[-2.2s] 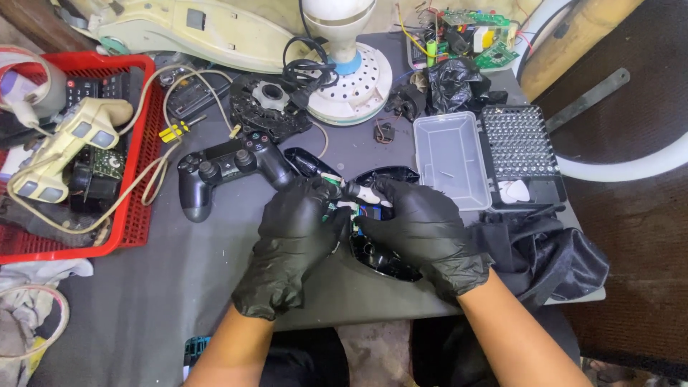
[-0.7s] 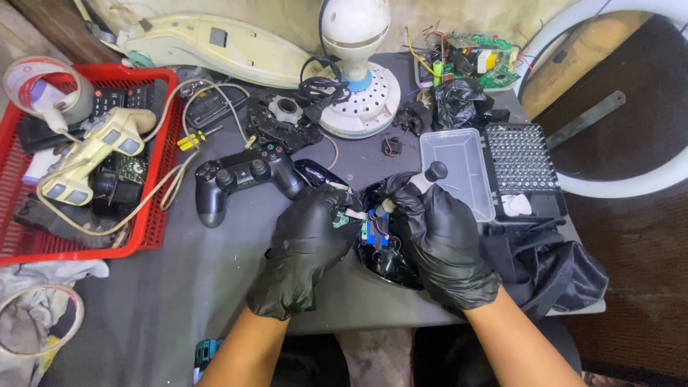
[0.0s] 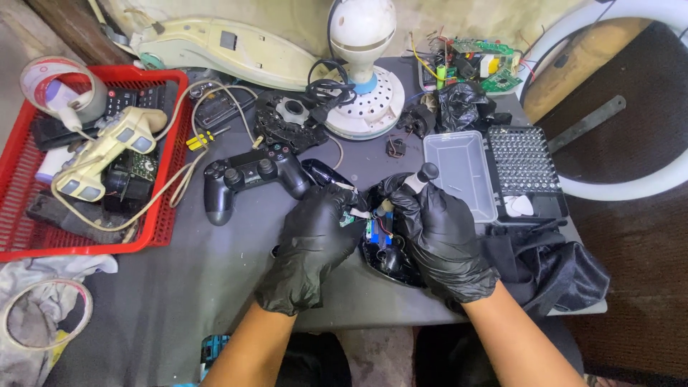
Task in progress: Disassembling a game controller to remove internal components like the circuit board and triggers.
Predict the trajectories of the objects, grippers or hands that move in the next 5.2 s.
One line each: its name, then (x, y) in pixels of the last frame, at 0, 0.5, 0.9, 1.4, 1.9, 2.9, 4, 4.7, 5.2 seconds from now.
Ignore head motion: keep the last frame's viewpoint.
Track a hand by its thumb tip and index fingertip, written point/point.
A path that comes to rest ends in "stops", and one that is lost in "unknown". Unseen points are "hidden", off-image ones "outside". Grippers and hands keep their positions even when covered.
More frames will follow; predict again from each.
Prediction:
black and white precision screwdriver: (416, 183) (390, 186) (402, 183) (399, 177) (387, 190) (403, 190) (453, 215) hidden hidden
left hand: (356, 227)/(358, 212) (359, 224)/(359, 210) (359, 221)/(360, 205) (354, 226)/(359, 209) (357, 226)/(358, 208) (358, 227)/(358, 209) (354, 215)/(350, 197) (373, 220)/(345, 201) (364, 193)/(339, 183)
right hand: (387, 192)/(402, 189) (372, 190)/(383, 188) (367, 197)/(387, 197) (367, 198)/(396, 148) (395, 187)/(397, 150) (385, 176)/(405, 167) (451, 158)/(446, 150) (377, 216)/(404, 180) (377, 224)/(402, 182)

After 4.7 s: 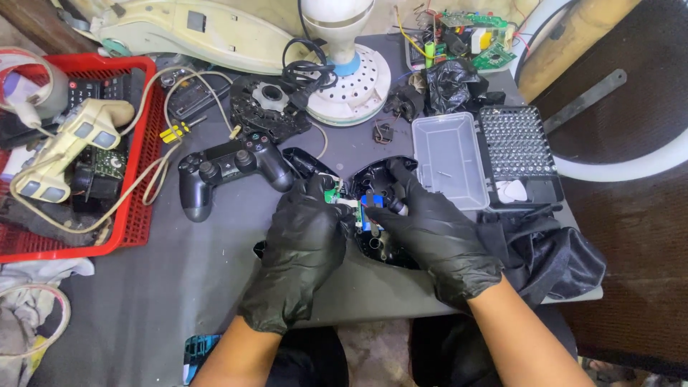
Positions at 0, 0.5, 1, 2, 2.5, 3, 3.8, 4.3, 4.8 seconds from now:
black and white precision screwdriver: hidden hidden hidden hidden hidden hidden (503, 211) (546, 204) (507, 176)
left hand: (362, 210)/(333, 191) (351, 182)/(324, 173) (343, 212)/(336, 200) (365, 215)/(337, 191) (370, 211)/(331, 179) (351, 216)/(336, 186) stops
right hand: (364, 208)/(392, 168) (363, 217)/(390, 170) (360, 215)/(389, 172) (375, 202)/(391, 171) (373, 205)/(381, 167) (405, 214)/(391, 171) (536, 179)/(489, 178) (629, 155)/(567, 181) (541, 142)/(515, 158)

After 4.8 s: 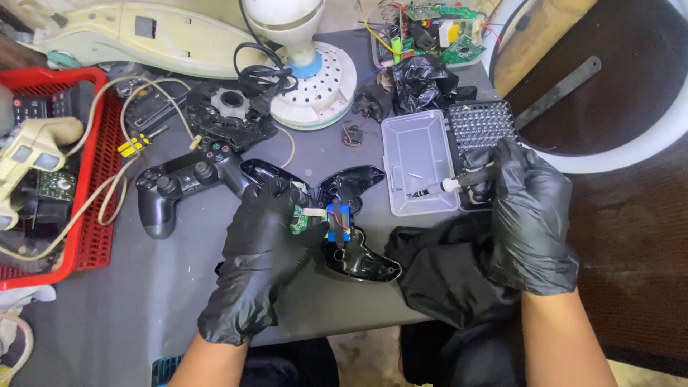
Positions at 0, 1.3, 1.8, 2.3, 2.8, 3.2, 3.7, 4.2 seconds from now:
black and white precision screwdriver: (473, 177) (470, 175) (471, 179) (473, 177) (471, 186) (468, 194) (469, 192) (472, 175)
left hand: (321, 227)/(306, 196) (321, 227)/(306, 197) (321, 228)/(306, 198) (323, 214)/(303, 205) (370, 201)/(381, 176) (397, 184)/(371, 187) (394, 192)/(386, 183) (407, 237)/(413, 205)
right hand: (505, 142)/(480, 159) (501, 141)/(476, 156) (504, 143)/(486, 154) (509, 140)/(486, 161) (507, 164)/(488, 169) (501, 174)/(483, 177) (501, 171)/(481, 179) (498, 144)/(485, 153)

